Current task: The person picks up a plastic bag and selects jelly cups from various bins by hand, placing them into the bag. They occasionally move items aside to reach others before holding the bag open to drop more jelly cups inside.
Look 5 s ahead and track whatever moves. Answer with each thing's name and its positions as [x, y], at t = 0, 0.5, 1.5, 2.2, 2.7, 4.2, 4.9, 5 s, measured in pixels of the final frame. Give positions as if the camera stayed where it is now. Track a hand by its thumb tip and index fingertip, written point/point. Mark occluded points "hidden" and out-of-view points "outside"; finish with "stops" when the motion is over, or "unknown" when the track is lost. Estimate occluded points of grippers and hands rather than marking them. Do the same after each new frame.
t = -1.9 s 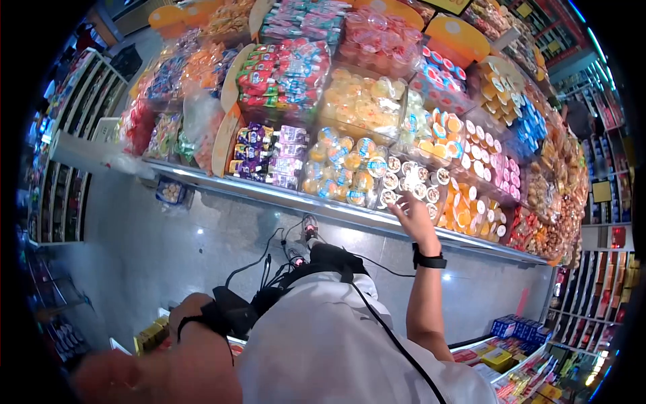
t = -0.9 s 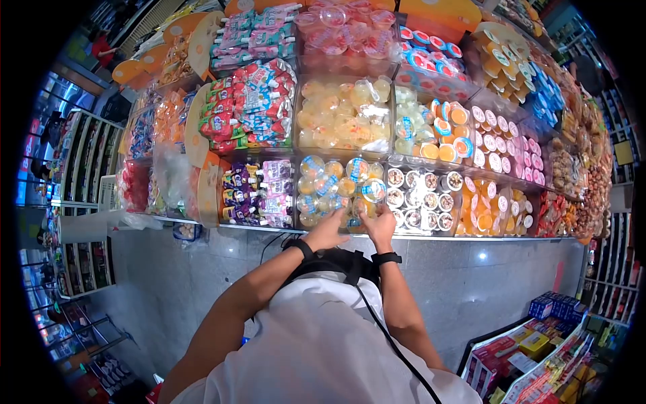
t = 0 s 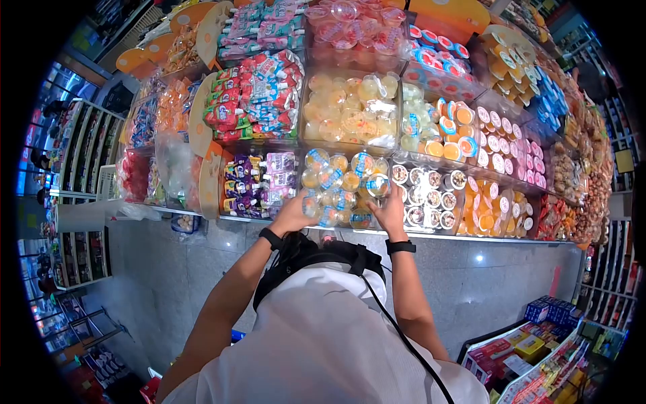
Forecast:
orange jelly cup with blue-rimmed lid: [310, 207] [297, 210] [296, 209] [305, 203] [305, 201] stops
yellow jelly cup with blue label: hidden hidden hidden [359, 219] [359, 219] [359, 219] [345, 220] [348, 222]
left hand: [320, 218]/[311, 193] [308, 220]/[291, 200] [306, 217]/[293, 194] [312, 208]/[299, 197] [313, 209]/[306, 184] [315, 206]/[302, 180] [338, 218]/[338, 223] [340, 220]/[339, 229]
right hand: [371, 198]/[389, 181] [368, 189]/[378, 187] [384, 186]/[384, 192] [389, 195]/[387, 197] [389, 195]/[387, 199] [382, 189]/[380, 195] [338, 232]/[345, 216] [339, 233]/[347, 220]

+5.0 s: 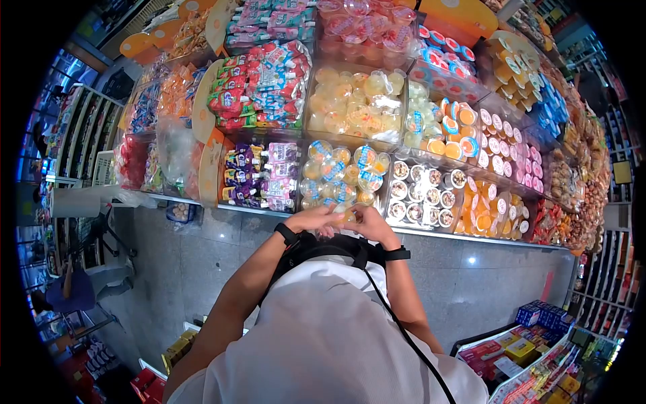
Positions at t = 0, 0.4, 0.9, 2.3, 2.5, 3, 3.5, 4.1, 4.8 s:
yellow jelly cup with blue label: [348, 215] [348, 212] [342, 197] [345, 209] [361, 213] [361, 213] [361, 213] [361, 213] hidden
left hand: [341, 212]/[340, 221] [339, 210]/[339, 216] [335, 203]/[334, 201] [316, 201]/[314, 187] [300, 198]/[300, 191] [284, 206]/[287, 201] [294, 213]/[298, 208] [329, 216]/[329, 211] [365, 234]/[362, 229]
right hand: [341, 225]/[348, 212] [347, 218]/[355, 206] [343, 204]/[348, 187] [355, 206]/[361, 199] [380, 217]/[391, 213] [379, 202]/[384, 208] [379, 217]/[380, 222] [423, 222]/[422, 227] [453, 197]/[448, 201]

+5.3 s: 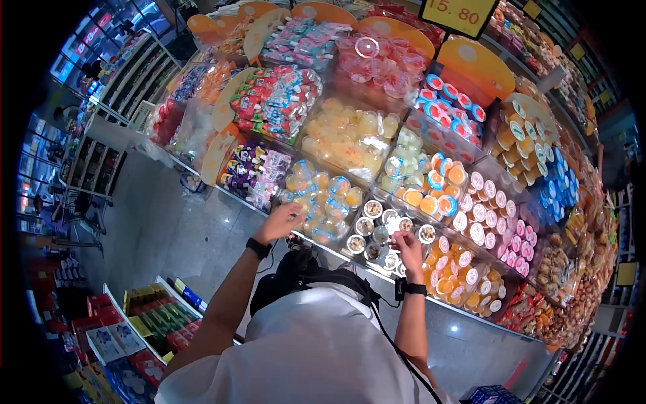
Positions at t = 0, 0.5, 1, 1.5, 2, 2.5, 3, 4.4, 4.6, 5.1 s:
left hand: [304, 215]/[302, 206] [323, 164]/[328, 139] [320, 169]/[329, 139] [321, 168]/[331, 140] [337, 142]/[340, 135] [340, 127]/[339, 126] [342, 141]/[347, 130] [325, 154]/[326, 141] [323, 154]/[327, 140] [322, 154]/[331, 137]
right hand: [397, 230]/[394, 231] [398, 241]/[397, 244] [385, 210]/[391, 210] [377, 147]/[388, 143] [359, 127]/[370, 109] [350, 156]/[358, 147] [347, 163]/[355, 151] [338, 156]/[342, 154] [336, 155]/[343, 152] [335, 160]/[344, 149]

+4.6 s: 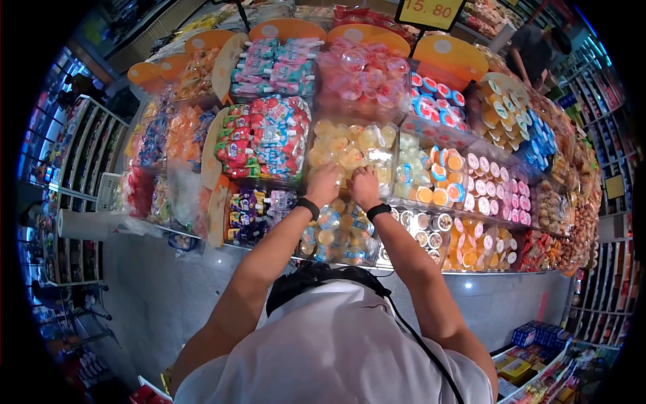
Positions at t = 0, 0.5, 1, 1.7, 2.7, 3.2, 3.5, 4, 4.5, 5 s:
pale yellow jelly cup: [350, 159] [350, 159] [350, 156] [350, 157] [349, 158] [350, 158] [350, 160] [359, 175] [360, 174] [368, 179]
left hand: [338, 183]/[337, 168] [337, 183]/[341, 163] [337, 181]/[339, 158] [337, 180]/[339, 157] [337, 178]/[339, 165] [337, 177]/[340, 165] [337, 179]/[340, 167] [351, 178]/[356, 156] [347, 178]/[353, 156] [360, 188]/[367, 165]
right hand: [349, 179]/[354, 174] [348, 184]/[353, 170] [345, 184]/[352, 165] [344, 177]/[357, 161] [348, 170]/[355, 164] [347, 180]/[355, 166] [346, 182]/[353, 173] [361, 182]/[368, 167] [360, 179]/[371, 163] [378, 192]/[390, 172]

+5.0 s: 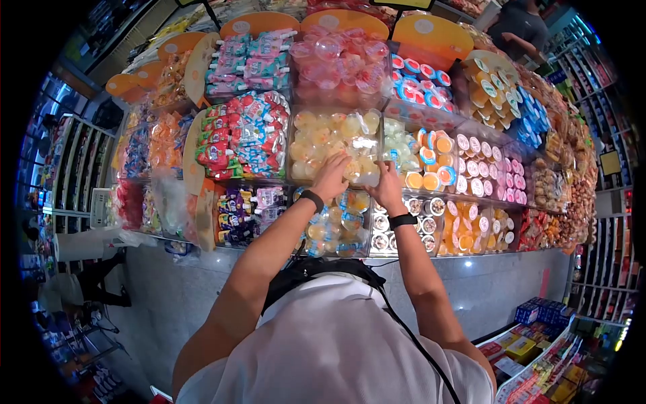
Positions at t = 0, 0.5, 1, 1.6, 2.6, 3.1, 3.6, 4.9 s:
right hand: [364, 182]/[376, 161] [369, 184]/[369, 168] [377, 177]/[369, 169] [351, 127]/[365, 96] [363, 151]/[368, 136] [371, 174]/[373, 155] [371, 173]/[377, 161] [349, 143]/[363, 141]

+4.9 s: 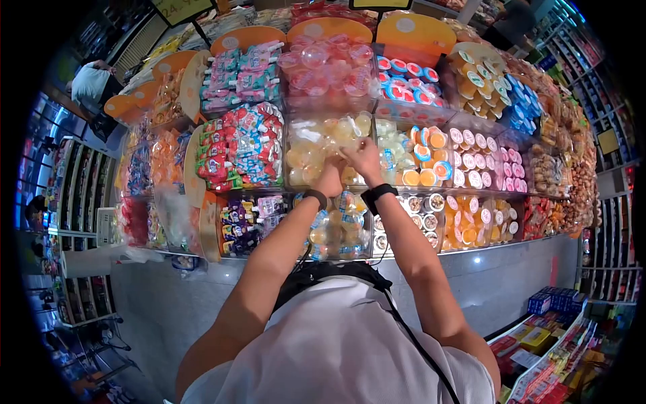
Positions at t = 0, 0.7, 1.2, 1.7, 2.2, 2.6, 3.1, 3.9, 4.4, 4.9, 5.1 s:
right hand: [341, 146]/[356, 143] [364, 170]/[363, 167] [360, 170]/[360, 167] [369, 152]/[363, 143] [356, 127]/[359, 125] [312, 151]/[321, 138] [344, 142]/[358, 125] [360, 170]/[362, 152] [363, 171]/[358, 161] [362, 173]/[361, 160] [363, 149]/[363, 134]

